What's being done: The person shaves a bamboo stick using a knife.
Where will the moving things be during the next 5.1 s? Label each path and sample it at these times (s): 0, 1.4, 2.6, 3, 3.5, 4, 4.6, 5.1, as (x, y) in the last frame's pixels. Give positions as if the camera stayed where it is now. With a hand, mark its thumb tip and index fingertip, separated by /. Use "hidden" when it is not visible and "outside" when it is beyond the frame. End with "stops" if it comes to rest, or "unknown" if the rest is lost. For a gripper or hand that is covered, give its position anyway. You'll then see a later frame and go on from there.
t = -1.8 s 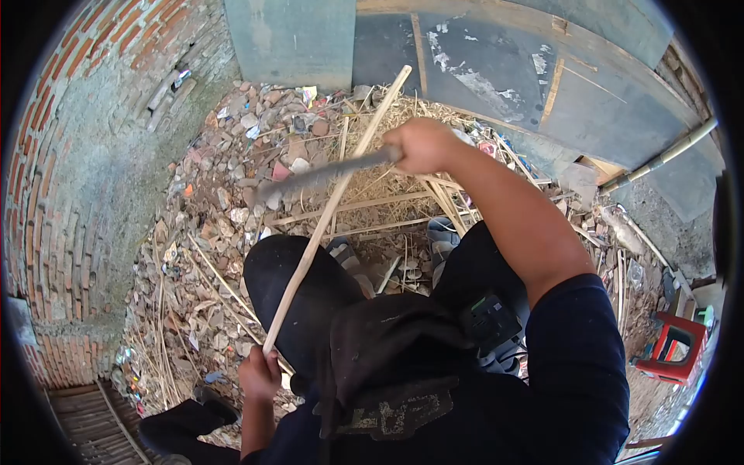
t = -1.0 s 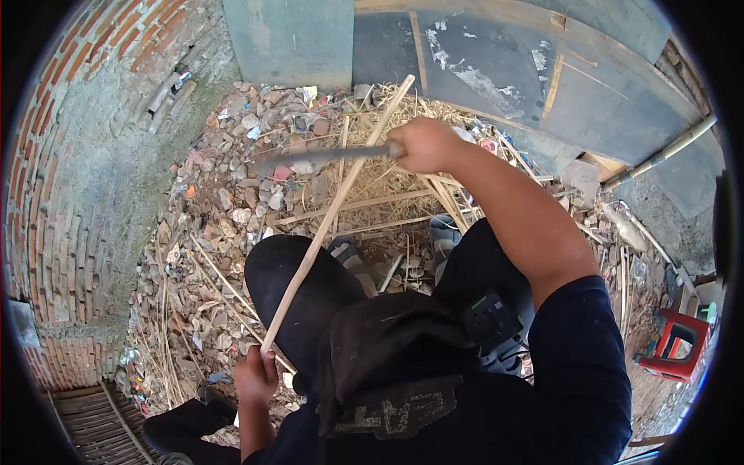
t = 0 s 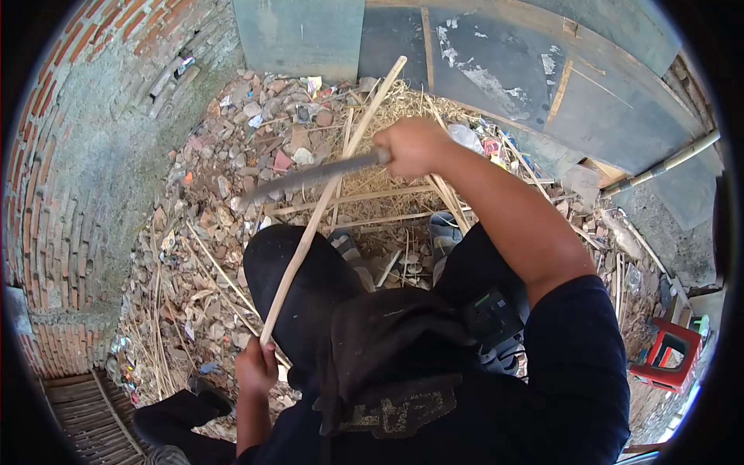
long bamboo stick: (323, 202) (324, 202) (327, 201) (327, 201) (327, 197) (332, 193) (326, 183) (328, 183)
long steel knife: (316, 174) (340, 103) (340, 112) (355, 95) (334, 122) (358, 95) (467, 42) (324, 147)
right hand: (394, 165)/(392, 159) (405, 134)/(404, 132) (409, 136)/(409, 134) (420, 127)/(421, 123) (414, 132)/(407, 132) (432, 120)/(429, 112) (465, 90)/(472, 89) (410, 141)/(407, 132)

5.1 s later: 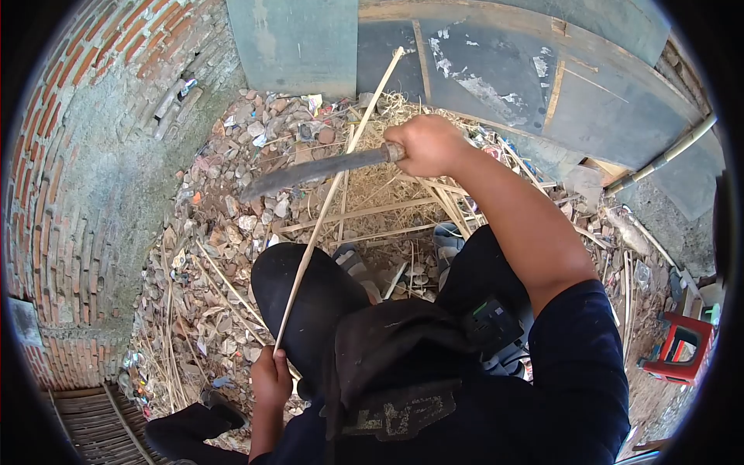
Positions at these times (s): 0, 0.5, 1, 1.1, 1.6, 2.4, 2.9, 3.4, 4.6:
long bamboo stick: (329, 201) (319, 212) (324, 217) (325, 216) (330, 219) (336, 214) (336, 218) (340, 216) (326, 203)
long steel knife: (322, 167) (314, 153) (318, 154) (308, 172) (324, 183) (333, 178) (381, 116) (405, 76) (347, 144)
left hand: (279, 348)/(279, 361) (279, 348)/(276, 352) (279, 349)/(273, 352) (281, 350)/(276, 353) (280, 349)/(274, 352) (278, 347)/(272, 348) (277, 347)/(270, 348) (271, 348)/(265, 349) (282, 352)/(275, 358)
right hand: (405, 158)/(401, 149) (392, 168)/(395, 162) (395, 167)/(392, 161) (389, 181)/(386, 172) (400, 171)/(398, 170) (408, 161)/(409, 157) (432, 135)/(429, 134) (450, 121)/(447, 115) (429, 145)/(426, 138)

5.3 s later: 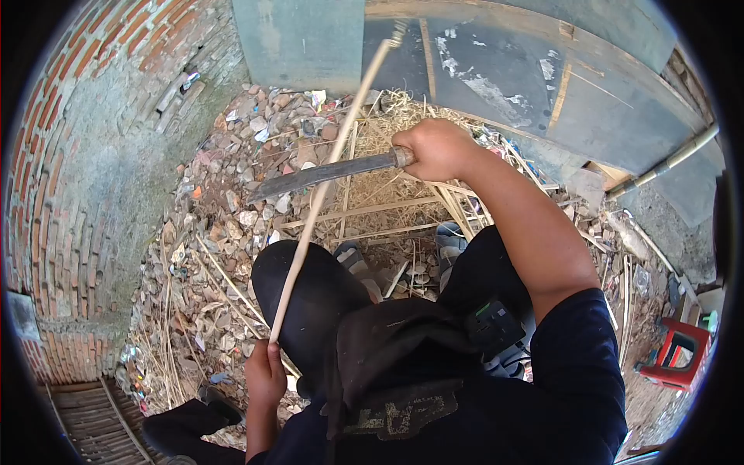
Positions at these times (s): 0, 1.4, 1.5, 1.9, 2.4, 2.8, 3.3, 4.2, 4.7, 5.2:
long bamboo stick: (320, 196) (337, 211) (339, 210) (339, 208) (340, 206) (340, 201) (337, 206) (349, 203) (352, 195) (355, 192)
long steel knife: (331, 171) (338, 140) (332, 147) (352, 117) (352, 122) (399, 79) (361, 106) (392, 82) (381, 97) (380, 101)
right hand: (412, 167)/(409, 153) (410, 159)/(410, 152) (404, 166)/(403, 158) (418, 140)/(418, 141) (419, 147)/(418, 141) (443, 116)/(445, 115) (429, 128)/(430, 130) (451, 119)/(447, 115) (447, 123)/(441, 117) (451, 121)/(446, 110)

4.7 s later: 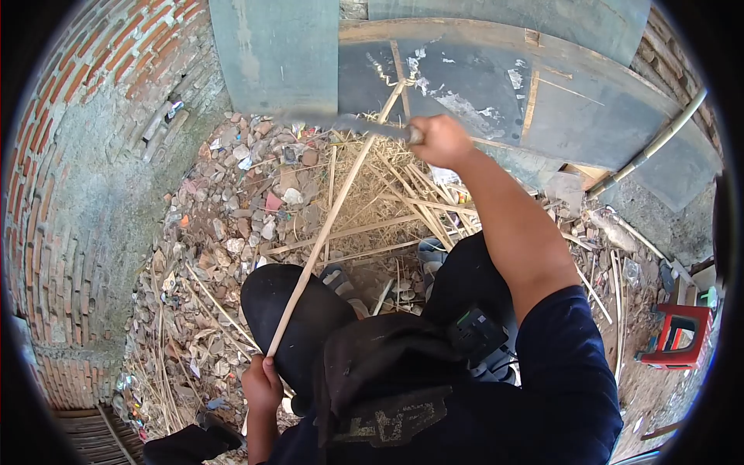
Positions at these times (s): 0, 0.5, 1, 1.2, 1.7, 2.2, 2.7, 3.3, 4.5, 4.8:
long bamboo stick: (331, 219) (334, 215) (336, 210) (336, 213) (329, 227) (323, 227) (320, 233) stops
long steel knife: (352, 123) (352, 127) (404, 85) (337, 147) (324, 189) (344, 145) (347, 140) (347, 143) (347, 150) (318, 174)
right hand: (416, 143)/(411, 138) (420, 141)/(414, 131) (435, 124)/(437, 114) (414, 145)/(411, 137) (401, 170)/(396, 166) (404, 160)/(402, 156) (389, 169)/(391, 164) (401, 167)/(398, 165) (391, 170)/(392, 170) (387, 179)/(387, 179)

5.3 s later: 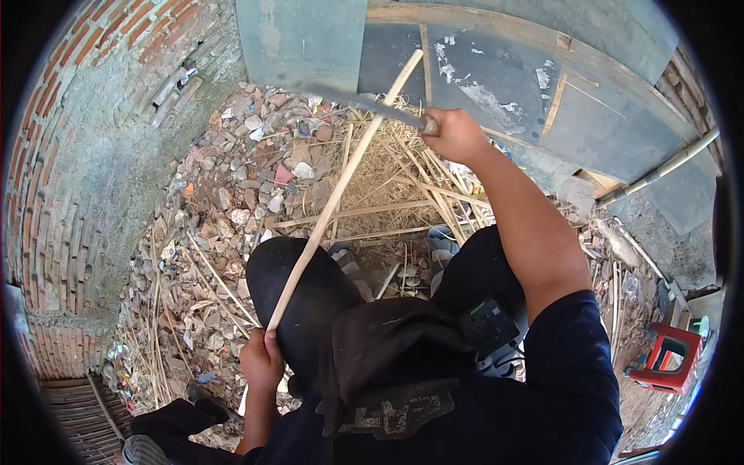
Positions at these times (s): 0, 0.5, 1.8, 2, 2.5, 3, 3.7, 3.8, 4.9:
long steel knife: (363, 103) (334, 143) (321, 150) (316, 184) (342, 116) (326, 132) (358, 104) (347, 119) (360, 105)
right hand: (422, 137)/(428, 129) (413, 154)/(413, 139) (390, 173)/(395, 168) (392, 183)/(395, 176) (403, 161)/(405, 157) (397, 168)/(399, 163) (418, 147)/(415, 143) (410, 159)/(409, 154) (425, 149)/(426, 148)

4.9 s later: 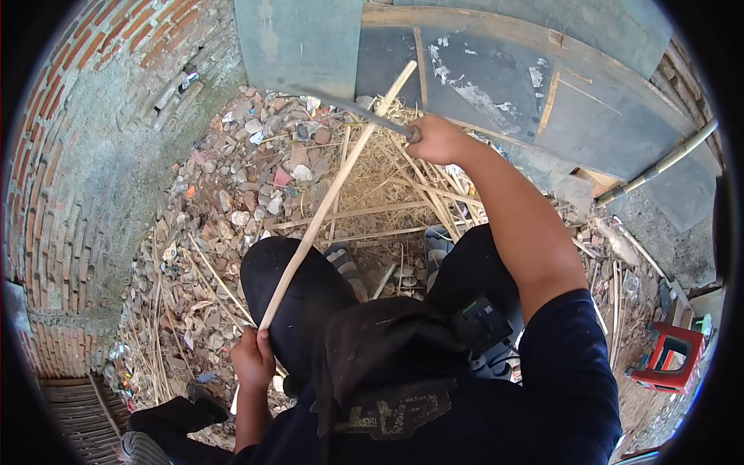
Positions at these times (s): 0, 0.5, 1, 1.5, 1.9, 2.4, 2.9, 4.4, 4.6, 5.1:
long bamboo stick: (328, 200) (336, 213) (334, 213) (334, 208) (332, 208) (333, 202) (333, 203) (339, 201) stops
long steel knife: (351, 107) (341, 154) (376, 117) (372, 102) (357, 116) (344, 128) (369, 121) (381, 92) (391, 103) (402, 83)
right hand: (414, 148)/(416, 148) (417, 160)/(420, 162) (425, 156)/(427, 153) (424, 145)/(424, 143) (416, 152)/(418, 151) (405, 160)/(411, 154) (418, 150)/(420, 148) (432, 137)/(431, 131) (434, 137)/(433, 131) (448, 128)/(446, 121)

